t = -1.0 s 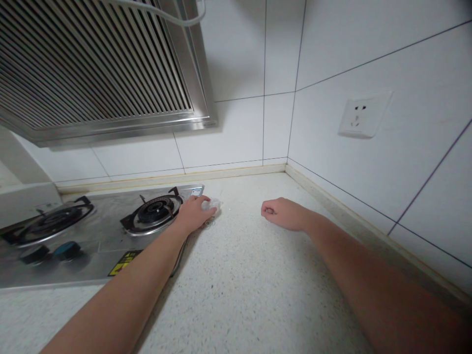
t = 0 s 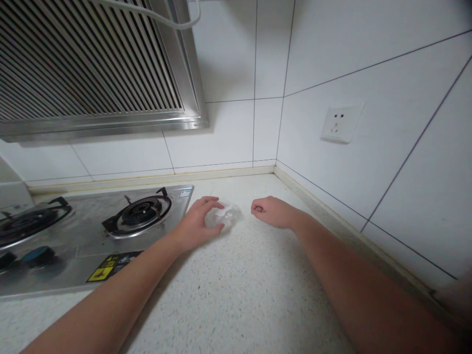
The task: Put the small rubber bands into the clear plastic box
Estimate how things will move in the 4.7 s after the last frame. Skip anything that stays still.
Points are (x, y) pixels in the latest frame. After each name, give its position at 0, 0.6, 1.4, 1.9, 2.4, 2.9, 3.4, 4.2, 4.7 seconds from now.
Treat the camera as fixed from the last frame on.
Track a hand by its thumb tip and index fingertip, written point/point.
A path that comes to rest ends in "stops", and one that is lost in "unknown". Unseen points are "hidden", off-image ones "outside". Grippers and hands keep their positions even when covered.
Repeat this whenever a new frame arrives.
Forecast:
clear plastic compartment box with hinged lid: (224, 217) (250, 259) (245, 243) (246, 242) (249, 250) (250, 252) (254, 255) stops
left hand: (221, 225)/(223, 209) (246, 289)/(258, 246) (242, 262)/(241, 225) (244, 263)/(241, 223) (243, 278)/(251, 240) (245, 285)/(242, 241) (244, 294)/(255, 247) (228, 241)/(232, 220) (195, 219)/(197, 219)
right hand: (255, 212)/(255, 215) (254, 213)/(254, 216) (248, 231)/(245, 231) (250, 229)/(250, 230) (256, 208)/(258, 211) (253, 218)/(253, 212) (252, 224)/(251, 220) (253, 213)/(255, 216) (254, 213)/(254, 216)

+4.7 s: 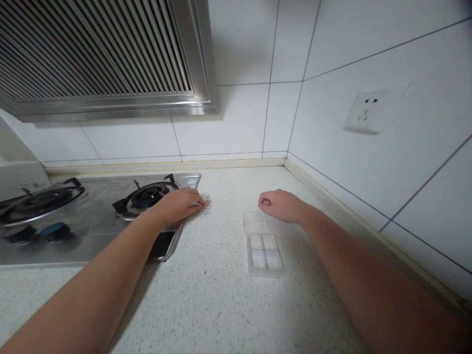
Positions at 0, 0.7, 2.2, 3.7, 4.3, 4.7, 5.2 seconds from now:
small red rubber band: hidden hidden (228, 204) (239, 202) (238, 208) (244, 206) (242, 202)
left hand: (202, 207)/(204, 207) (204, 208)/(202, 208) (231, 197)/(228, 205) (241, 201)/(237, 206) (244, 203)/(243, 211) (245, 204)/(241, 212) (242, 201)/(238, 209)
right hand: (262, 205)/(262, 208) (263, 206)/(262, 209) (251, 197)/(252, 202) (239, 197)/(241, 202) (250, 187)/(246, 197) (249, 189)/(246, 198) (245, 201)/(246, 206)

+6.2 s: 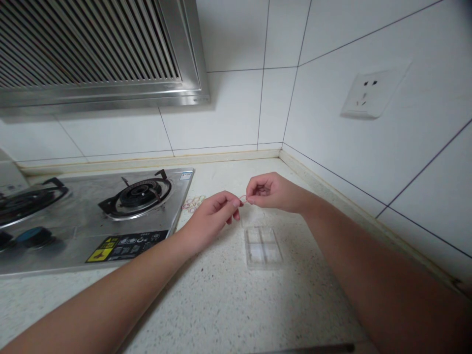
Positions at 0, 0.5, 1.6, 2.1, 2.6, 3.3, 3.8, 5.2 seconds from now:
small red rubber band: (243, 200) (242, 203) (241, 200) (256, 225) (263, 240) (257, 246) (257, 258) (257, 258)
left hand: (241, 199)/(241, 208) (242, 199)/(245, 214) (239, 201)/(238, 207) (253, 224)/(255, 227) (255, 245)/(262, 242) (257, 244)/(262, 244) (252, 245)/(258, 245) (204, 204)/(202, 205)
right hand: (247, 202)/(248, 201) (247, 206)/(248, 205) (244, 200)/(246, 202) (257, 194)/(258, 198) (259, 196)/(259, 198) (258, 198)/(259, 201) stops

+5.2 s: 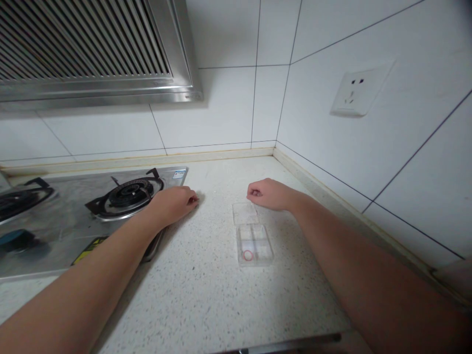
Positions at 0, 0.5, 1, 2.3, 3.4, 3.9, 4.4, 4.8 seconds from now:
small yellow rubber band: hidden hidden (215, 194) (229, 194) (227, 194) (229, 193) (230, 199) (228, 197)
left hand: (197, 202)/(195, 203) (196, 200)/(196, 201) (208, 198)/(211, 196) (223, 202)/(228, 191) (223, 198)/(225, 198) (223, 198)/(224, 200) (225, 203)/(227, 191) (225, 202)/(225, 198)
right hand: (250, 198)/(252, 200) (251, 198)/(252, 201) (248, 197)/(248, 199) (230, 193)/(233, 198) (229, 197)/(230, 195) (230, 192)/(234, 195) (229, 195)/(232, 198) (229, 196)/(232, 199)

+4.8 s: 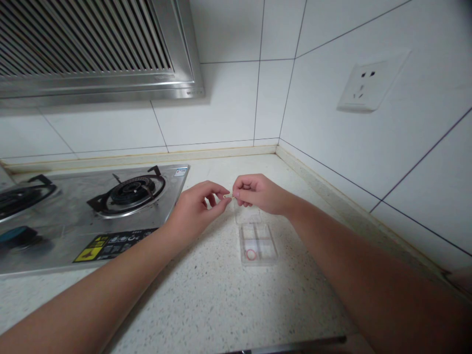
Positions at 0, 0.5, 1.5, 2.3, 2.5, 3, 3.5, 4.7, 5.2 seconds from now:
small yellow rubber band: (231, 196) (230, 192) (231, 190) (229, 193) (231, 194) (243, 208) (247, 224) (249, 233) (249, 233)
left hand: (227, 201)/(227, 196) (227, 195)/(228, 195) (227, 196)/(228, 199) (227, 196)/(228, 199) (228, 198)/(229, 201) (228, 206)/(228, 211) (227, 209)/(226, 215) (199, 182)/(199, 188) (193, 191)/(191, 192)
right hand: (232, 194)/(235, 198) (232, 195)/(233, 194) (232, 191)/(234, 192) (231, 196)/(234, 197) (233, 194)/(236, 194) (246, 206)/(247, 208) (252, 222)/(252, 224) (246, 197)/(248, 200) (246, 198)/(248, 201)

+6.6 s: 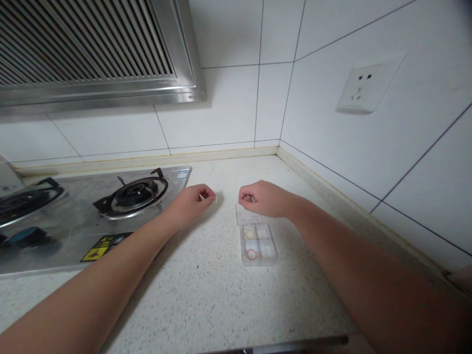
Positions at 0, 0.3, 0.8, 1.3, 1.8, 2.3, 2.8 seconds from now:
small white rubber band: (217, 198) (227, 201) (232, 197) (236, 197) (237, 197) (238, 200) (239, 201)
left hand: (217, 197)/(214, 200) (227, 198)/(224, 200) (232, 197)/(229, 200) (234, 199)/(233, 203) (237, 201)/(235, 205) stops
right hand: (242, 203)/(244, 205) (230, 205)/(234, 206) (233, 197)/(236, 198) (236, 193)/(238, 197) (238, 191)/(241, 199) (241, 201)/(243, 203) (239, 201)/(243, 203)

